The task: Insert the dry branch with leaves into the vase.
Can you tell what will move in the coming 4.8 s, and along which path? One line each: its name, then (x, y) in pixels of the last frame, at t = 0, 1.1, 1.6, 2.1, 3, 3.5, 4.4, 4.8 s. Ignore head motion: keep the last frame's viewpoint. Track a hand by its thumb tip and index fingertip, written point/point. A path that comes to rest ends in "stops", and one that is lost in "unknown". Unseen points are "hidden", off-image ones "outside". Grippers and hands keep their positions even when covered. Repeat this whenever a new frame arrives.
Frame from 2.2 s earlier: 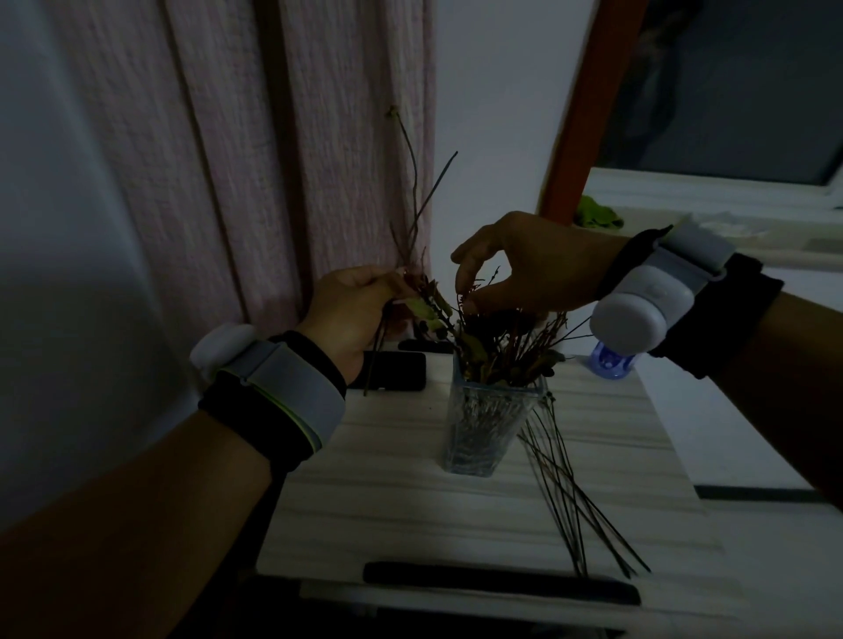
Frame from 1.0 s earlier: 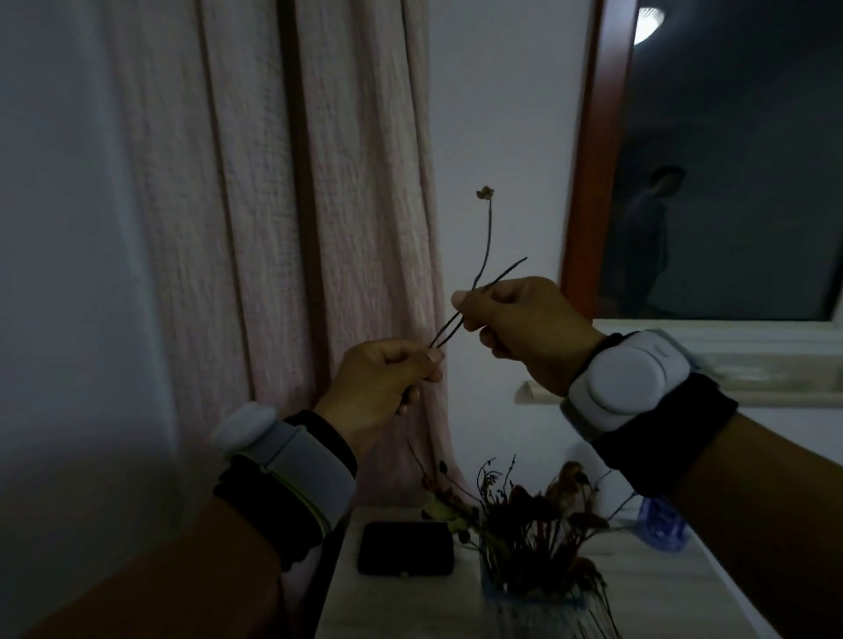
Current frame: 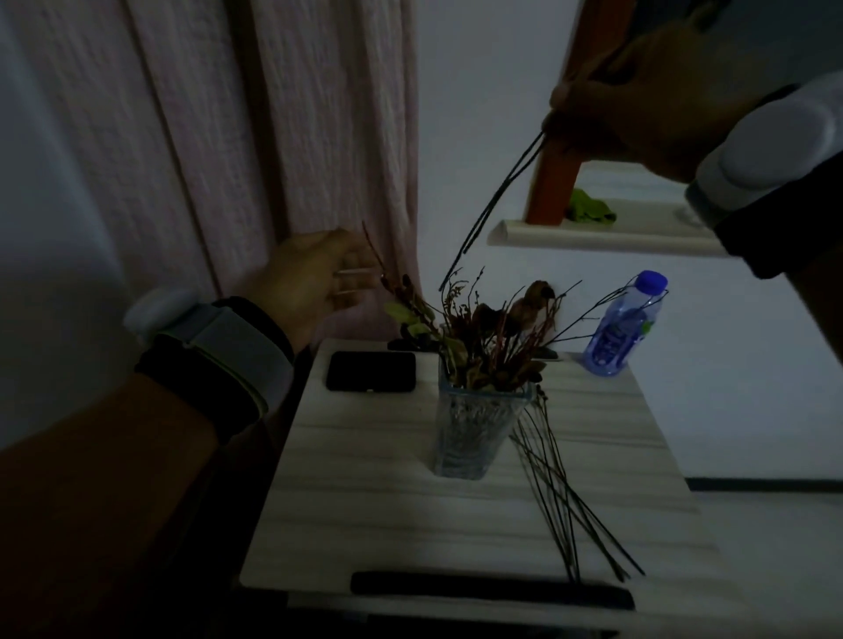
pair of thin dry stems with one small flower head: hidden hidden hidden (492, 223) (481, 249) (478, 269) stops

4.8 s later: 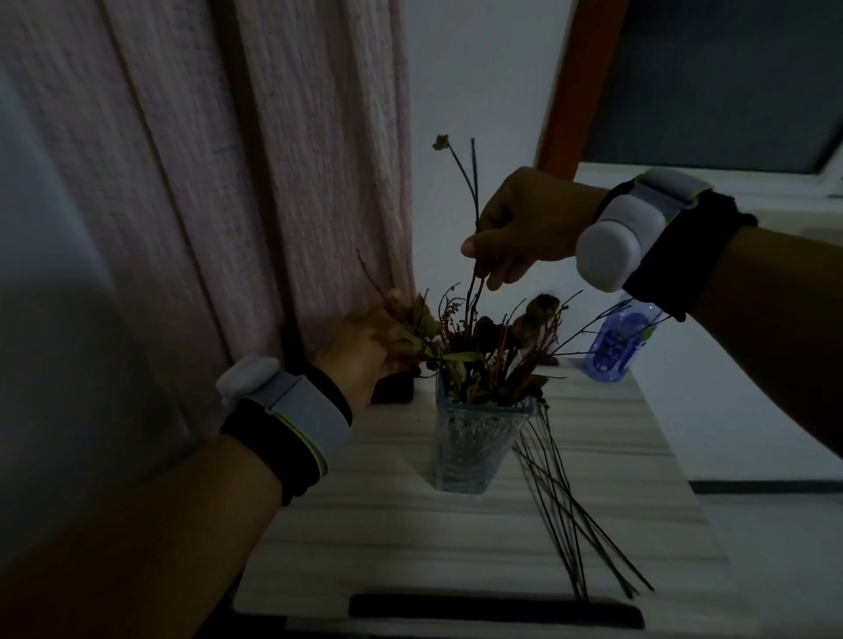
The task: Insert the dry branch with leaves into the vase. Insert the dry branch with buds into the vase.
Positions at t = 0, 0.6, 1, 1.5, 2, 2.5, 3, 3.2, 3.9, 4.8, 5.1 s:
pair of thin dry stems with one small flower head: (474, 282) (474, 291) (472, 293) (467, 297) (468, 299) (468, 307) (467, 293) stops
left hand: (407, 333)/(422, 326) (406, 329)/(426, 326) (413, 325)/(430, 325) (405, 323)/(430, 322) (405, 316)/(426, 325) (403, 325)/(423, 323) (391, 321)/(413, 324) (370, 328)/(394, 338) (429, 459)/(439, 465) (539, 468)/(541, 477) (541, 465)/(550, 476)
right hand: (462, 246)/(477, 261) (458, 304)/(480, 311) (459, 301)/(476, 314) (459, 258)/(470, 276) (450, 255)/(464, 278) (459, 279)/(471, 296) (479, 180)/(485, 216) (536, 103)/(525, 159) (638, 337)/(627, 367) (564, 474)/(565, 486) (554, 471)/(553, 476)

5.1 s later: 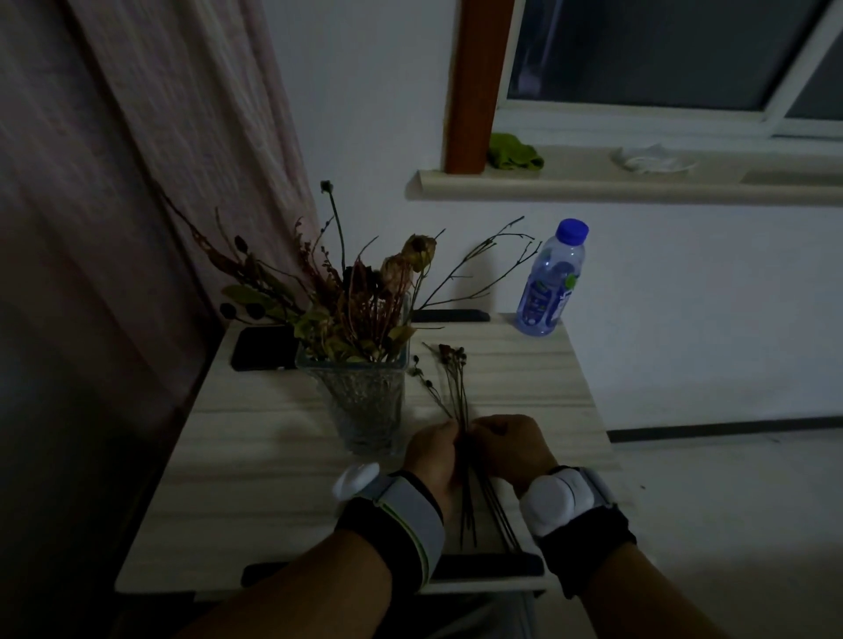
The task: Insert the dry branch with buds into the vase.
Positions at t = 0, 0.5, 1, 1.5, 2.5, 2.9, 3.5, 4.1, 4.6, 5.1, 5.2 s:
bunch of thin dry stems with buds: (468, 441) (468, 438) (465, 440) (465, 438) (587, 289) outside outside outside (79, 241) hidden hidden
long curved dry stem with one small round bud: hidden hidden hidden hidden (620, 222) outside outside outside outside hidden hidden
left hand: (455, 422)/(467, 433) (456, 429)/(473, 437) (461, 427)/(469, 432) (468, 436)/(481, 429) (599, 253)/(609, 260) outside outside (55, 101)/(58, 143) (126, 221)/(118, 234) unknown
right hand: (468, 427)/(463, 433) (467, 428)/(459, 429) (472, 430)/(467, 431) (479, 423)/(469, 430) (621, 229)/(594, 269) outside outside outside outside unknown

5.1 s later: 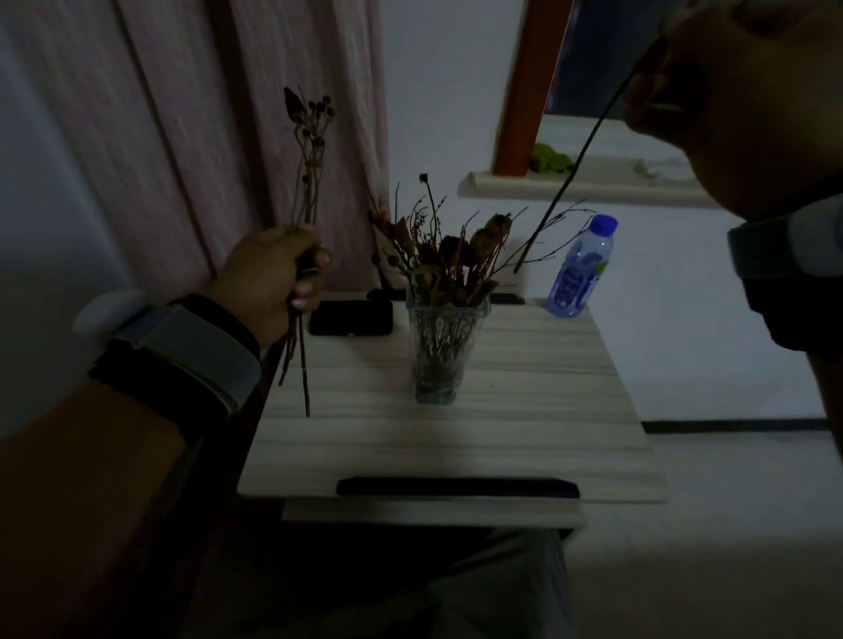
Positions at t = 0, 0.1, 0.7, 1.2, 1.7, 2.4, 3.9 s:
bunch of thin dry stems with buds: hidden hidden hidden (312, 257) (319, 264) (323, 271) (324, 280)
long curved dry stem with one small round bud: hidden hidden hidden (587, 102) (578, 156) (542, 201) (543, 235)

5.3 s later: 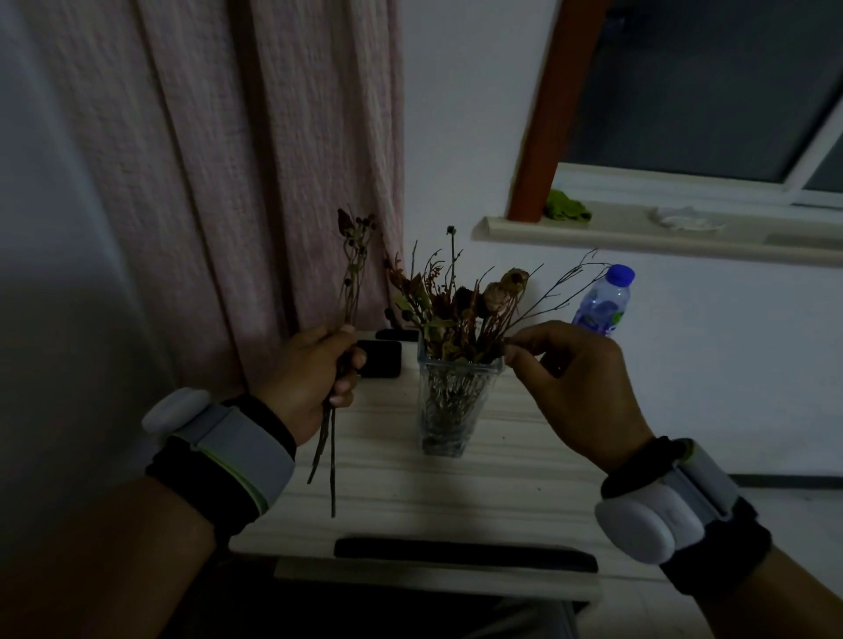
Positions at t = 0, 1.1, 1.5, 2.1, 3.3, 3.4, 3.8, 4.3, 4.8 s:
bunch of thin dry stems with buds: (342, 349) (323, 393) (311, 406) (299, 410) (311, 400) (313, 400) (320, 404) (325, 405) (326, 407)
dry branch with a cluster of dark buds: hidden hidden (325, 362) (335, 372) (720, 181) (711, 183) (664, 207) (609, 234) (570, 269)
thin dry stem with a large dark pointed bud: hidden hidden hidden (296, 385) (308, 374) (309, 374) (317, 376) stops
left hand: (352, 331)/(356, 341) (337, 381)/(340, 390) (321, 394)/(324, 409) (306, 384)/(321, 399) (323, 374)/(332, 383) (322, 376)/(333, 384) (330, 379)/(341, 388) (338, 383)/(348, 391) (338, 388)/(349, 395)
right hand: (508, 348)/(506, 348) (362, 396)/(351, 405) (333, 357)/(329, 373) (344, 361)/(335, 374) (743, 158)/(718, 152) (730, 166)/(704, 165) (665, 209)/(643, 207) (611, 240)/(589, 238) (562, 277)/(549, 281)

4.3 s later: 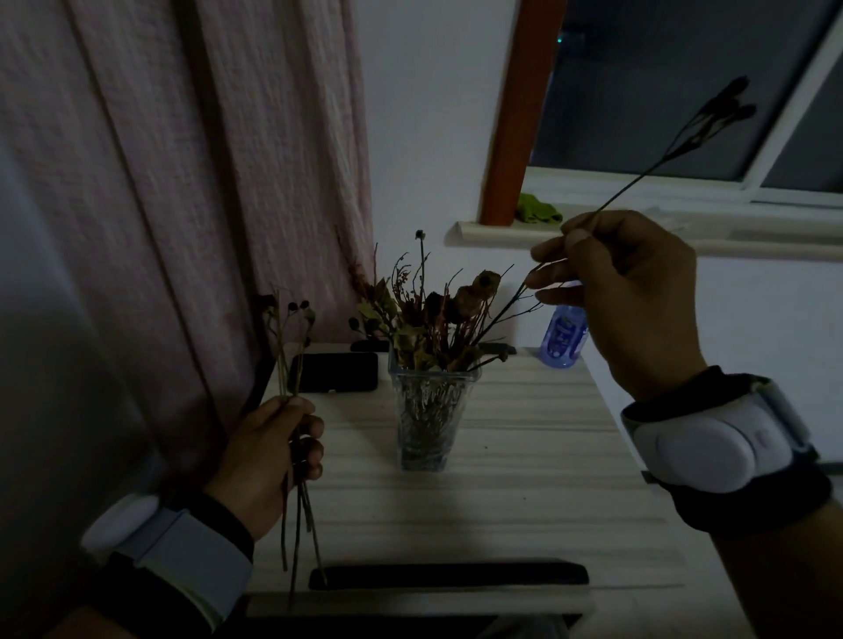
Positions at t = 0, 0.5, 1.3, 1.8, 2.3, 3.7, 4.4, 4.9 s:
bunch of thin dry stems with buds: (291, 424) (292, 427) (295, 431) (294, 433) (291, 428) (270, 416) (247, 380) (220, 308)
dry branch with a cluster of dark buds: (577, 229) (540, 268) (536, 274) (544, 293) (541, 279) stops
thin dry stem with a large dark pointed bud: (285, 394) (284, 397) (285, 400) (284, 401) (288, 398) (294, 377) (264, 335) (231, 227)
left hand: (305, 400)/(315, 408) (306, 405)/(318, 412) (307, 409)/(319, 416) (307, 412)/(319, 418) (305, 409)/(316, 416) (280, 393)/(294, 417) (256, 367)/(276, 375) (225, 282)/(247, 298)
right hand: (579, 235)/(557, 235) (533, 277)/(520, 282) (527, 284)/(515, 295) (537, 310)/(526, 322) (360, 463)/(357, 477) (295, 363)/(291, 387) (261, 315)/(267, 349) (225, 191)/(229, 225)

